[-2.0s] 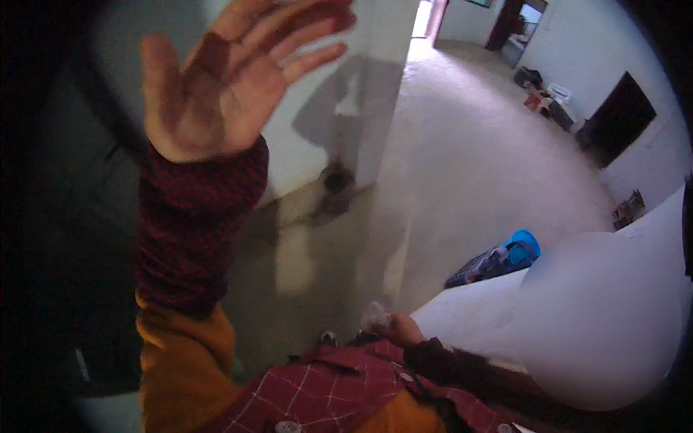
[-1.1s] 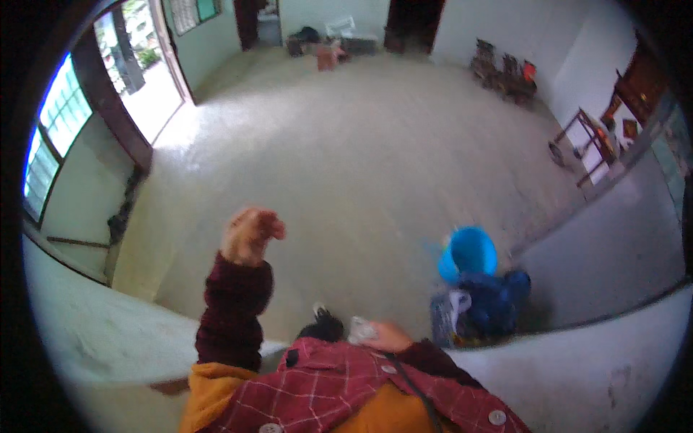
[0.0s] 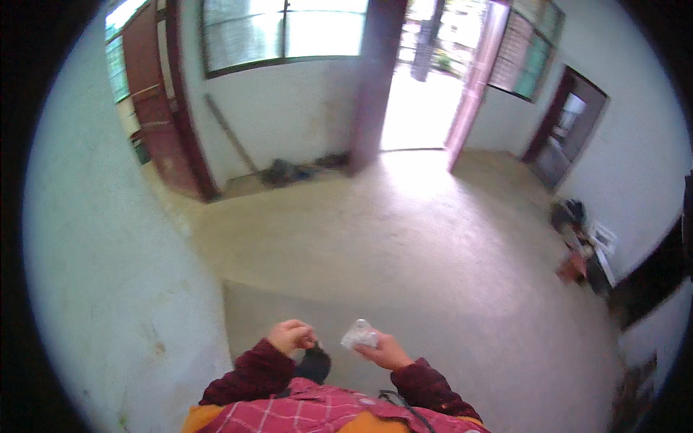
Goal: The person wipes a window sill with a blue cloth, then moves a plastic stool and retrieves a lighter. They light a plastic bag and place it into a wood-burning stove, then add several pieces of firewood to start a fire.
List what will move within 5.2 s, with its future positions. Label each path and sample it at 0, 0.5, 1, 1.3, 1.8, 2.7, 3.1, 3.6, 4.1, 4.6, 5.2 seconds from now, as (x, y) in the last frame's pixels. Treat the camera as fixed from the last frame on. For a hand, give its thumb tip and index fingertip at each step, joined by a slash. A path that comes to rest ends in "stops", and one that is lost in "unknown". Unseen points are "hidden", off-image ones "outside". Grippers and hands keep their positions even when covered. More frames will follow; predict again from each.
crumpled clear plastic bag: (360, 336) (273, 226) (214, 178) (201, 162) (164, 160) (113, 189) (107, 171) (95, 174) (91, 173) (93, 160) (105, 152)
left hand: (305, 328)/(310, 330) (267, 229)/(274, 229) (218, 176)/(216, 177) (206, 165)/(202, 167) (165, 160)/(165, 162) (111, 188)/(112, 189) (106, 171)/(107, 171) (95, 173)/(95, 174) (91, 173)/(92, 171) (93, 160)/(94, 161) (104, 154)/(108, 154)
right hand: (358, 347)/(358, 336) (272, 237)/(272, 236) (214, 186)/(220, 183) (199, 168)/(202, 164) (163, 160)/(165, 159) (115, 173)/(114, 177) (110, 162)/(111, 163) (101, 164)/(101, 165) (94, 164)/(95, 165) (93, 159)/(94, 160) (103, 151)/(104, 151)

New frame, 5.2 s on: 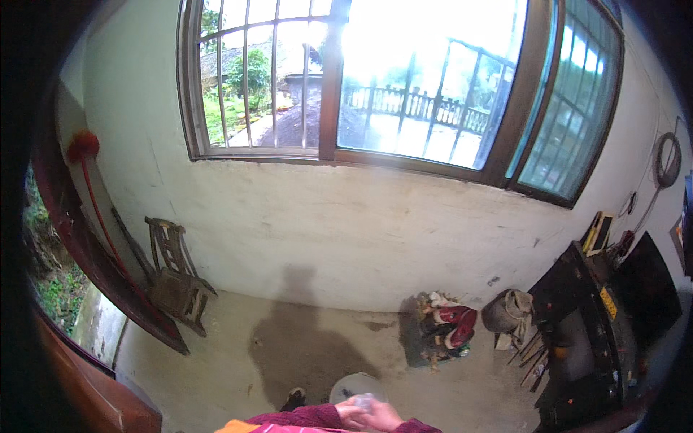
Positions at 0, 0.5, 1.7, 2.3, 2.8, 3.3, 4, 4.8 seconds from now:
crumpled clear plastic bag: (364, 405) (350, 343) (326, 365) (337, 376) (335, 416) outside hidden hidden
left hand: (364, 411)/(368, 401) (336, 391)/(339, 399) (305, 399)/(308, 396) (307, 397)/(307, 387) (313, 397)/(326, 396) outside outside (279, 390)/(280, 389)
right hand: (362, 411)/(362, 403) (328, 395)/(343, 385) (354, 415)/(361, 413) (345, 406)/(352, 403) (324, 401)/(321, 400) outside unknown

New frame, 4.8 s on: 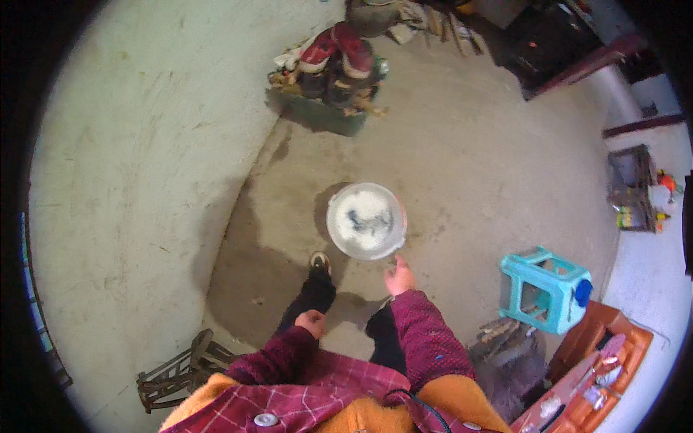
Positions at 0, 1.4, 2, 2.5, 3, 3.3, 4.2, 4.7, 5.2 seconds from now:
wet blue cleaning cloth: (366, 223) (364, 232) (359, 218) (358, 237) (358, 237) (358, 234) (363, 232) (371, 232) (372, 220)
left hand: (324, 322)/(323, 320) (359, 227)/(367, 228) (348, 219)/(347, 221) (341, 225)/(341, 227) (349, 215)/(360, 220) (348, 219)/(356, 227) (342, 216)/(342, 218) (356, 214)/(369, 224) (350, 218)/(368, 229)
right hand: (387, 271)/(398, 254) (361, 244)/(366, 239) (378, 217)/(381, 209) (354, 236)/(355, 231) (353, 244)/(360, 236) (353, 226)/(357, 229) (367, 236)/(365, 228) (378, 227)/(377, 216) (372, 235)/(371, 229)

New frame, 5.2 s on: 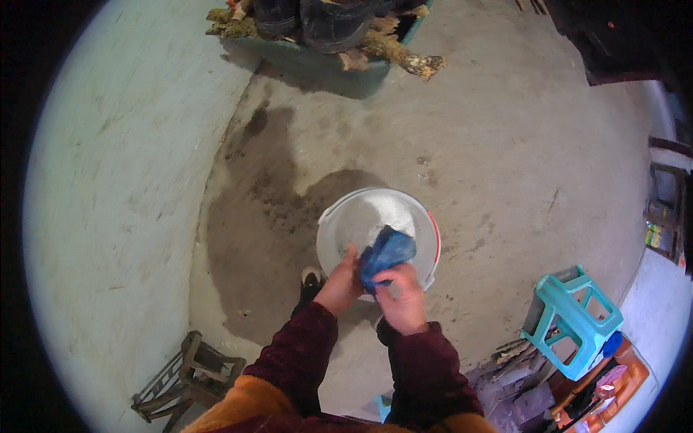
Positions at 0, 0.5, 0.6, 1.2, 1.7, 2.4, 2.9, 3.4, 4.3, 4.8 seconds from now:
wet blue cleaning cloth: (386, 257) (377, 272) (382, 285) (376, 288) (392, 288) outside (417, 398) (363, 406) hidden hidden
left hand: (350, 245)/(379, 260) (369, 268)/(383, 274) (372, 272)/(389, 287) (387, 298)/(389, 290) (394, 309)/(384, 295) outside outside/(419, 409) outside (75, 360)/(79, 347) (87, 354)/(91, 350)
right hand: (383, 288)/(381, 283) (409, 278)/(430, 243) (404, 283)/(417, 236) (380, 260)/(389, 259) (387, 271)/(396, 276) outside/(440, 381) (417, 372)/(420, 361) (359, 407)/(398, 344) unknown

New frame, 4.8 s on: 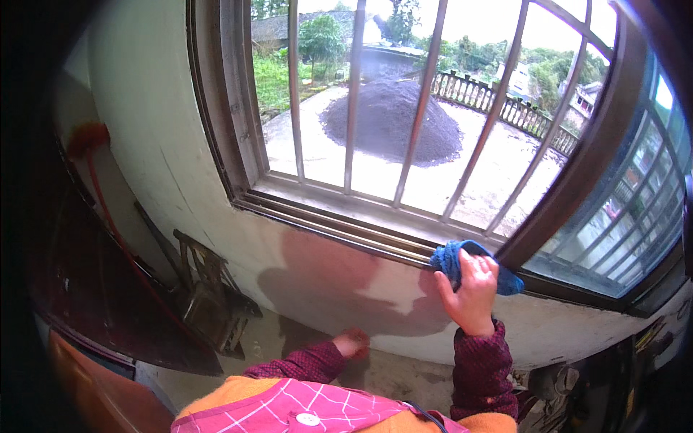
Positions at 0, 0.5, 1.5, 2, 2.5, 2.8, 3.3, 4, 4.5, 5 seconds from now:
wet blue cleaning cloth: (471, 265) (370, 243) (453, 270) (274, 214) (471, 275) (358, 247) (349, 243) (349, 243) hidden hidden
left hand: (367, 342)/(366, 343) (308, 314)/(306, 318) (299, 340)/(298, 340) (289, 334)/(290, 334) (288, 332)/(289, 333) (300, 332)/(299, 334) (333, 358)/(332, 357) (374, 420)/(374, 418) outside outside
right hand: (440, 277)/(462, 256) (318, 233)/(342, 225) (420, 245)/(428, 258) (246, 207)/(255, 204) (445, 250)/(454, 260) (312, 226)/(323, 230) (384, 320)/(409, 304) unknown

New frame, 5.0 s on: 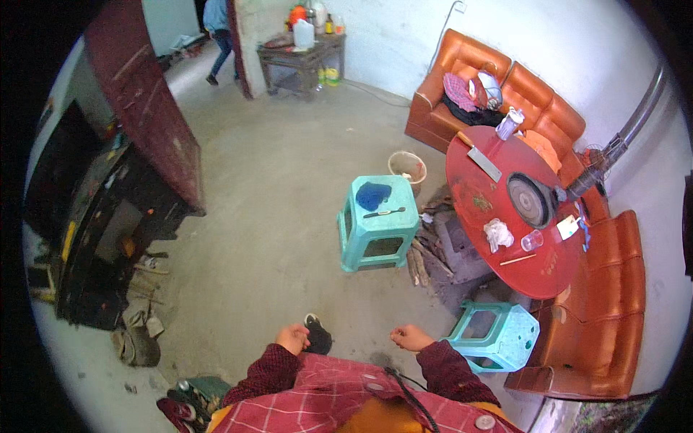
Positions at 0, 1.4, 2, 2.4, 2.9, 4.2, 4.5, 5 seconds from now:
turquoise plastic stool: (379, 220) (358, 188) (356, 125) (358, 127) (354, 122) stops
small pink lighter: hidden (291, 48) (291, 48) (291, 48) (291, 48) (284, 64) (250, 71) (261, 102)
left hand: (301, 334)/(305, 333) (342, 166)/(340, 167) (341, 108)/(339, 112) (346, 107)/(345, 110) (307, 73)/(308, 75) (280, 73)/(282, 71) (252, 76)/(256, 78) (260, 109)/(264, 112)
right hand: (391, 336)/(392, 338) (376, 215)/(371, 222) (374, 135)/(373, 141) (370, 147)/(371, 151) (352, 122)/(355, 126) (264, 81)/(267, 87) (249, 80)/(254, 87) (261, 108)/(260, 113)

